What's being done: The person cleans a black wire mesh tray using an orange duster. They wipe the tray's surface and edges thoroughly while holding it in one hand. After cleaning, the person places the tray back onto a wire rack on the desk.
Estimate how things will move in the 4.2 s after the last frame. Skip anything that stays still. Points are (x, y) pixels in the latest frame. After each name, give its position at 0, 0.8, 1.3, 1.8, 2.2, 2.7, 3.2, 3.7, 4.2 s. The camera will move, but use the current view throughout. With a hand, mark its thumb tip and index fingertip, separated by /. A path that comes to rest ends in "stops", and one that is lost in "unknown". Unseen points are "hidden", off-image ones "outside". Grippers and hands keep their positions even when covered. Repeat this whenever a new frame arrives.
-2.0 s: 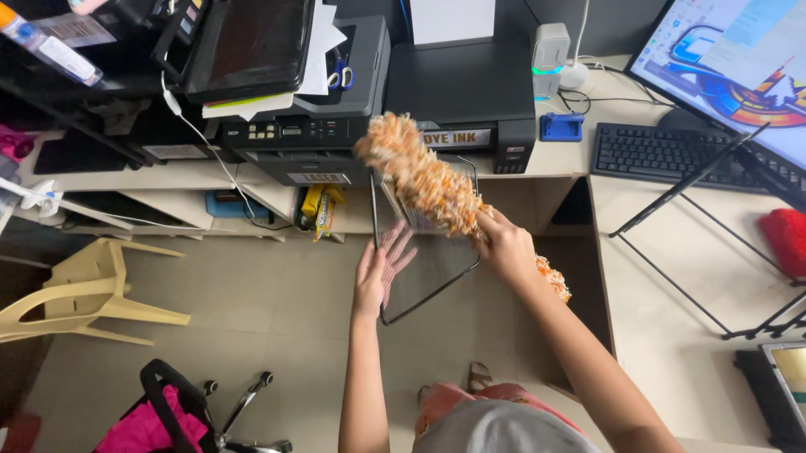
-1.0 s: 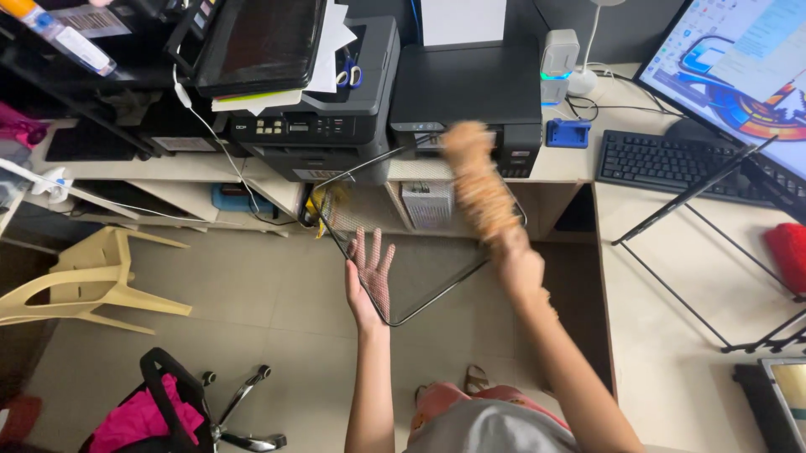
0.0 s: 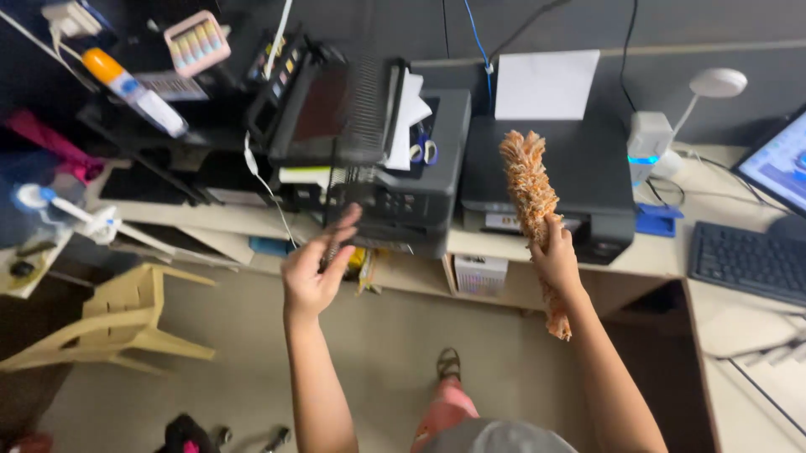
orange fluffy duster: (538, 220) (498, 163) stops
black wire mesh tray: (353, 145) (349, 118) stops
black wire rack: (768, 377) (768, 377) (768, 377) (768, 377) (768, 377) (768, 377) (768, 377) outside outside
left hand: (347, 244)/(341, 225) (352, 179)/(363, 170) (344, 171)/(351, 165) (354, 176)/(356, 164) (404, 182)/(412, 176) (569, 266)/(582, 267) (760, 322)/(784, 296) outside outside
right hand: (535, 244)/(550, 213) (435, 156)/(429, 163) (404, 152)/(415, 160) (405, 154)/(421, 164) (469, 183)/(476, 180) (607, 291)/(615, 286) outside outside outside

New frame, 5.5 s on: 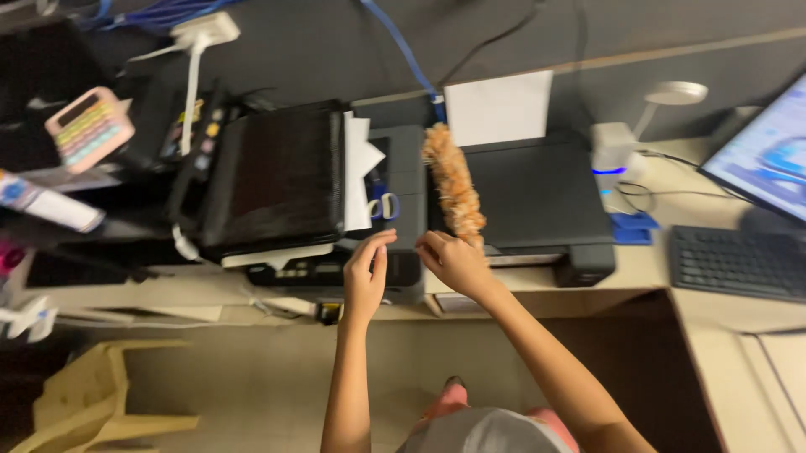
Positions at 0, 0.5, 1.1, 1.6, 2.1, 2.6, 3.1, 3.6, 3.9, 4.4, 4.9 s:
black wire mesh tray: (277, 179) (274, 190) (246, 185) (298, 187) (426, 203) (581, 351) (673, 443) (767, 416) (760, 428) (744, 439) (759, 435)
left hand: (384, 246)/(391, 236) (293, 282)/(295, 269) (246, 283)/(272, 257) (255, 264)/(280, 240) (379, 281)/(356, 239) (480, 300)/(504, 273) (553, 282)/(598, 308) (627, 344)/(657, 318) (643, 332)/(682, 322) (649, 359)/(692, 354) (666, 359)/(697, 357)
right hand: (421, 252)/(424, 248) (326, 252)/(322, 238) (305, 218)/(304, 210) (361, 258)/(339, 247) (449, 344)/(448, 313) outside/(758, 445) outside outside outside outside outside

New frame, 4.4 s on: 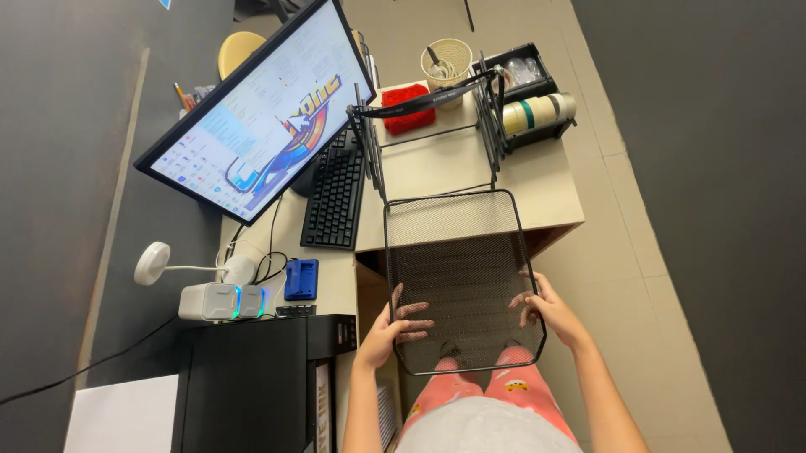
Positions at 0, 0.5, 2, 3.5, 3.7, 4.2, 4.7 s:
black wire mesh tray: (460, 279) (457, 253) (449, 221) (450, 205) (449, 205) (451, 208) (448, 202)
left hand: (406, 322)/(401, 283) (408, 287)/(405, 261) (404, 250)/(398, 231) (382, 159)/(375, 153) (379, 160)/(381, 166) (382, 166)/(382, 174) (381, 163)/(383, 174)
right hand: (529, 298)/(521, 272) (517, 261)/(513, 244) (505, 227)/(503, 210) (503, 201)/(496, 201) (505, 199)/(497, 198) (507, 200)/(499, 201) (497, 188)/(492, 192)

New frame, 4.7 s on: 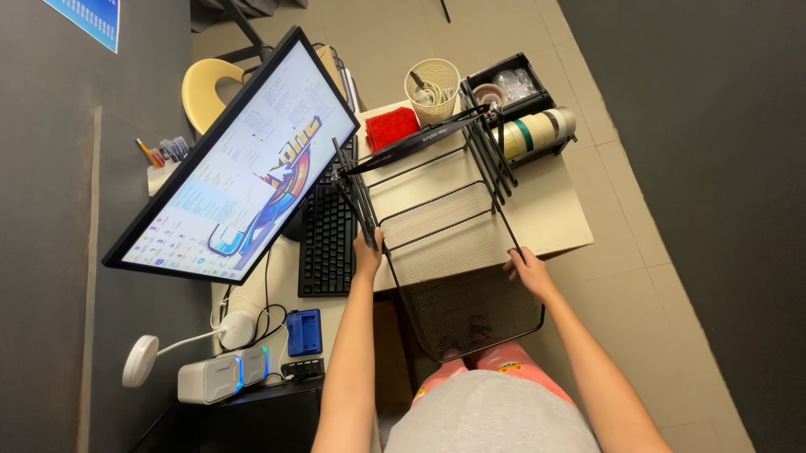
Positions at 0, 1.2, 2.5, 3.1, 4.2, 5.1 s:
black wire rack: (422, 174) (431, 174) (419, 177) (423, 175) (399, 193) (398, 190)
left hand: (380, 226)/(381, 234) (383, 230)/(385, 238) (377, 235)/(379, 238) (384, 235)/(375, 231) (491, 136)/(458, 112) (479, 114)/(454, 114)
right hand: (514, 251)/(506, 253) (410, 309)/(417, 310) (508, 237)/(506, 249) (512, 239)/(506, 252) (506, 276)/(492, 276) (503, 275)/(489, 275)

